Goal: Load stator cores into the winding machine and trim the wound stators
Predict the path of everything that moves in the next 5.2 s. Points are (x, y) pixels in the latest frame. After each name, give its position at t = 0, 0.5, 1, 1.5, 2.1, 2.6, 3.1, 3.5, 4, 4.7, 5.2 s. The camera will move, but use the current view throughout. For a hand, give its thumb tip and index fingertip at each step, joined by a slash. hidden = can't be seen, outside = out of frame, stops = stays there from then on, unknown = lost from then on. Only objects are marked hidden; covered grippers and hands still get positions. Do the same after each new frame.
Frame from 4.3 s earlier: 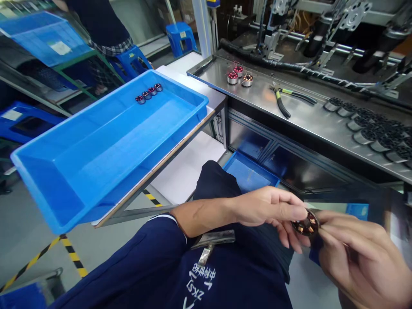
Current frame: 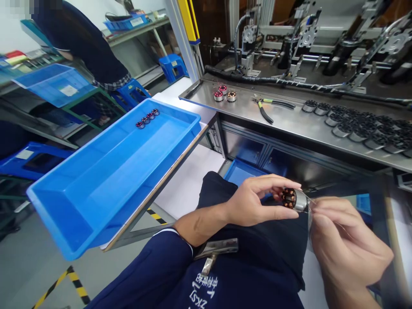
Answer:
copper-wound stator: (294, 199) (289, 206) (285, 212) (245, 179) (215, 166) (237, 171) (257, 184) (255, 189) (256, 193) (259, 194) (265, 199)
green and black cutting pliers: (266, 105) (266, 105) (266, 105) (266, 105) (270, 105) (276, 216) (285, 228) (277, 224) (278, 225) (281, 220) (284, 218)
left hand: (302, 223)/(304, 191) (293, 215)/(306, 204) (290, 222)/(300, 211) (252, 193)/(255, 171) (227, 165)/(232, 159) (246, 182)/(249, 162) (265, 196)/(268, 176) (264, 201)/(267, 181) (260, 198)/(265, 186) (264, 199)/(269, 189) (270, 207)/(276, 194)
right hand: (307, 213)/(313, 215) (335, 220)/(324, 216) (316, 236)/(322, 214) (275, 140)/(279, 129) (264, 106)/(274, 103) (278, 216)/(269, 208) (275, 241)/(277, 215) (269, 235)/(267, 209) (274, 234)/(268, 210) (277, 231)/(273, 207) (278, 229)/(281, 204)

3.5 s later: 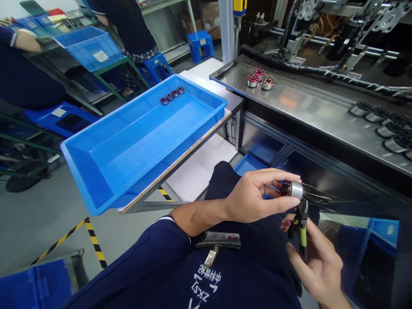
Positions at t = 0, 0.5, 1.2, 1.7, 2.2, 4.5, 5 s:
copper-wound stator: (292, 191) (294, 194) (295, 197) (301, 204) (298, 206) (183, 137) (155, 105)
green and black cutting pliers: (302, 231) (303, 232) (308, 228) (312, 228) (325, 244) hidden hidden
left hand: (301, 206)/(305, 184) (300, 201)/(305, 189) (302, 203)/(309, 193) (308, 213)/(319, 201) (298, 220)/(314, 206) (186, 143)/(179, 124) (155, 97)/(150, 99)
right hand: (288, 240)/(295, 213) (293, 240)/(296, 215) (297, 238)/(303, 213) (298, 236)/(313, 212) (314, 265)/(315, 232) unknown

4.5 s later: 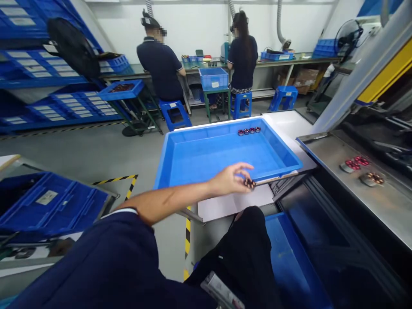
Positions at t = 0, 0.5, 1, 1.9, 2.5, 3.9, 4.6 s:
copper-wound stator: (249, 183) (234, 134) stops
red-wound stator: (350, 166) (350, 166) (350, 166) (353, 173) outside outside outside
left hand: (252, 193)/(253, 170) (238, 130)/(233, 130) (281, 139)/(279, 129) (360, 192)/(355, 156) outside outside unknown

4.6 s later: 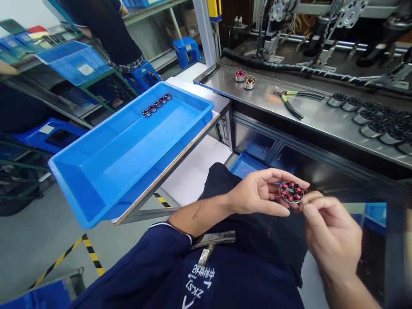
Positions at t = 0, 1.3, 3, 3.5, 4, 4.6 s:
red-wound stator: (291, 192) (287, 196) (301, 210) (307, 206) (304, 197) (308, 204)
left hand: (296, 221)/(302, 186) (296, 216)/(301, 192) (312, 233)/(314, 211) (321, 235)/(324, 201) (307, 208)/(316, 193) (306, 211)/(301, 196)

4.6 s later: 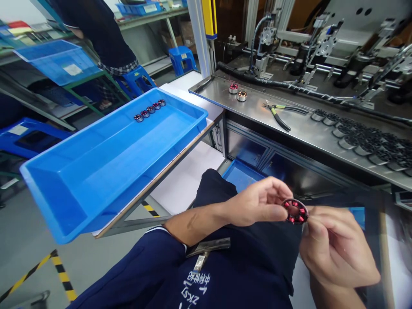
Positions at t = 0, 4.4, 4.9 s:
red-wound stator: (295, 211) (295, 190) (297, 201)
left hand: (291, 219)/(288, 204) (301, 213)/(294, 189) (297, 227)/(297, 203)
right hand: (304, 218)/(304, 226) (307, 210)/(305, 219) (317, 212)/(286, 207)

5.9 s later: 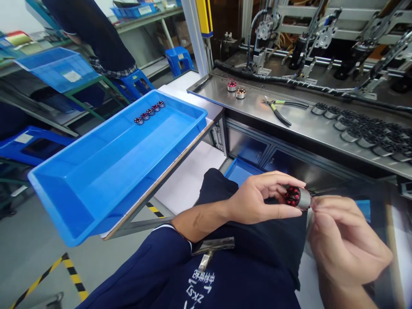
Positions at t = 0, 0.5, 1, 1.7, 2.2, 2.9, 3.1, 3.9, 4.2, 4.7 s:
red-wound stator: (297, 197) (294, 207) (291, 208) (260, 177) (237, 162) (272, 177) (278, 183) (273, 187) (273, 192) (274, 195)
green and black cutting pliers: (278, 106) (278, 106) (278, 106) (278, 106) (278, 108) (295, 223) (295, 224) (291, 222) (289, 222) (289, 218)
left hand: (306, 223)/(309, 192) (295, 217)/(313, 205) (295, 217)/(306, 209) (267, 193)/(269, 173) (242, 163)/(245, 157) (279, 192)/(280, 172) (286, 197)/(288, 176) (281, 201)/(284, 181) (277, 194)/(282, 188) (278, 199)/(284, 193)
right hand: (309, 212)/(313, 213) (312, 220)/(311, 222) unknown

